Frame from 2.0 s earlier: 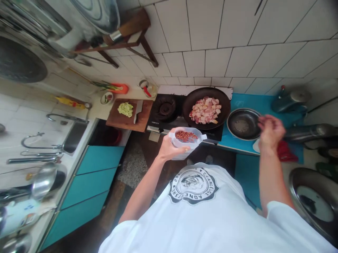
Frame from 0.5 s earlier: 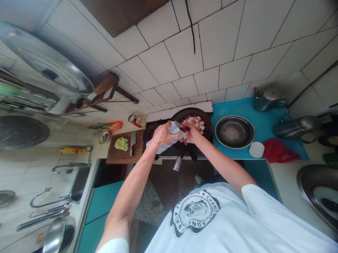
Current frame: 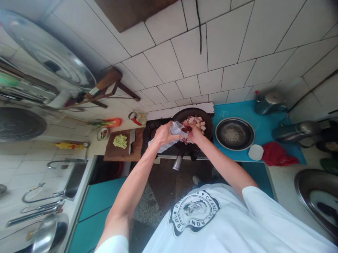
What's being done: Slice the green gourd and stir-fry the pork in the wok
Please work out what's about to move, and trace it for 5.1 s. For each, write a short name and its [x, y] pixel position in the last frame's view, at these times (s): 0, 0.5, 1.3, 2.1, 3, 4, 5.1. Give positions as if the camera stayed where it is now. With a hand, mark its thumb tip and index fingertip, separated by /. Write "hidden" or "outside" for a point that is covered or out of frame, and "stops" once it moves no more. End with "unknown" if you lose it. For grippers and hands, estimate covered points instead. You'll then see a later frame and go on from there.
clear stacked plastic spice container: [171, 137] [158, 137] [144, 199] [142, 205] [139, 200] [200, 195] [197, 201]
white oval lid: [256, 153] [256, 153] [256, 153] [256, 153] [256, 153] [257, 151] [210, 178]
left hand: [182, 136]/[177, 126] [163, 135]/[155, 124] [146, 199]/[137, 189] [147, 205]/[135, 194] [159, 188]/[144, 180] [213, 202]/[192, 185] [205, 209]/[188, 180]
right hand: [187, 123]/[188, 123] [189, 123]/[188, 121] [184, 123]/[182, 122] [180, 118]/[181, 120] [110, 213]/[123, 202] [255, 163]/[254, 158] [203, 214]/[207, 195]

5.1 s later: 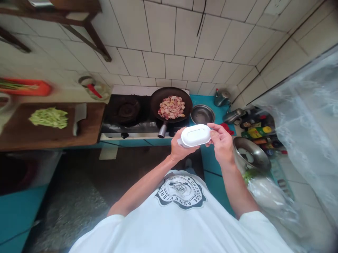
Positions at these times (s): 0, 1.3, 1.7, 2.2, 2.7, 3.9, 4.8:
clear stacked plastic spice container: [193, 142] outside outside outside outside outside outside
white oval lid: [195, 135] outside outside outside outside outside hidden
left hand: [199, 146]/[185, 128] outside/[306, 234] outside outside outside outside unknown
right hand: [210, 130]/[208, 125] outside outside outside outside outside unknown

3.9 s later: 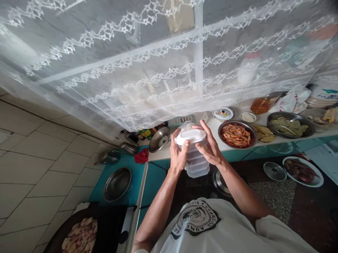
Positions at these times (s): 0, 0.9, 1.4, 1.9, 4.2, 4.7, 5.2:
clear stacked plastic spice container: [194, 155] [235, 136] [235, 128] [250, 134] [229, 58] hidden hidden
white oval lid: [191, 136] [234, 118] [240, 108] [259, 111] hidden hidden hidden
white lace curtain: [169, 67] [169, 67] [169, 67] [169, 67] hidden [167, 63] [124, 116]
left hand: [188, 141]/[181, 130] [239, 122]/[225, 111] [239, 111]/[230, 99] [255, 116]/[246, 102] unknown
right hand: [196, 147]/[202, 120] [234, 129]/[249, 106] [240, 119]/[260, 98] [258, 123]/[283, 103] [228, 75]/[234, 67] [222, 98]/[223, 92] [203, 177]/[202, 177]

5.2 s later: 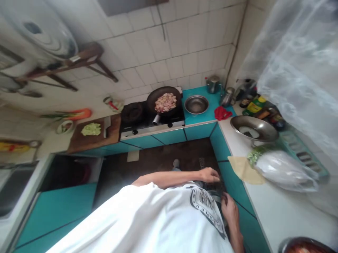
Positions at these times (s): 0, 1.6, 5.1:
left hand: [218, 181]/[218, 181] [105, 205]/[108, 202] outside
right hand: [221, 193]/[219, 191] [122, 155]/[123, 154] unknown

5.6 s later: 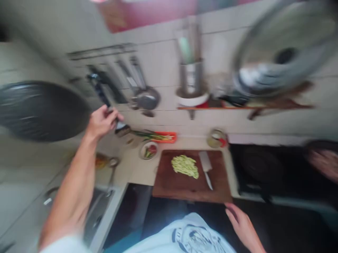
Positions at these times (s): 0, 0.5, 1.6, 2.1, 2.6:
slotted metal spatula: [108, 104] outside outside outside hidden
left hand: [120, 113]/[120, 117] outside outside outside outside

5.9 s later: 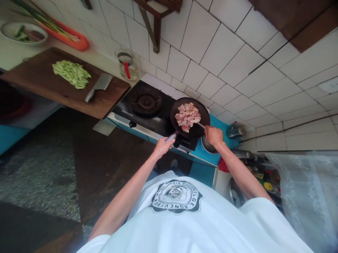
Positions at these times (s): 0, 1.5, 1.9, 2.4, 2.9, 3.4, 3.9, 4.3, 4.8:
slotted metal spatula: [201, 125] [212, 106] [211, 102] [207, 112] [206, 116] [210, 119] [196, 134] [206, 132] [202, 125]
raw pork pieces: [187, 117] [190, 120] [190, 120] [192, 122] [188, 121] [189, 121] [187, 120] [188, 120] [188, 116]
left hand: [176, 139]/[173, 141] [175, 144]/[179, 147] [163, 143]/[171, 146] [173, 137]/[172, 140] [173, 137]/[172, 140] [176, 137]/[173, 140] stops
right hand: [206, 130]/[207, 130] [226, 107]/[224, 105] [220, 102]/[218, 98] [220, 112]/[216, 111] [214, 116]/[213, 116] [227, 125]/[221, 122] [200, 142]/[199, 137] [214, 136]/[212, 132] [210, 133]/[208, 128]

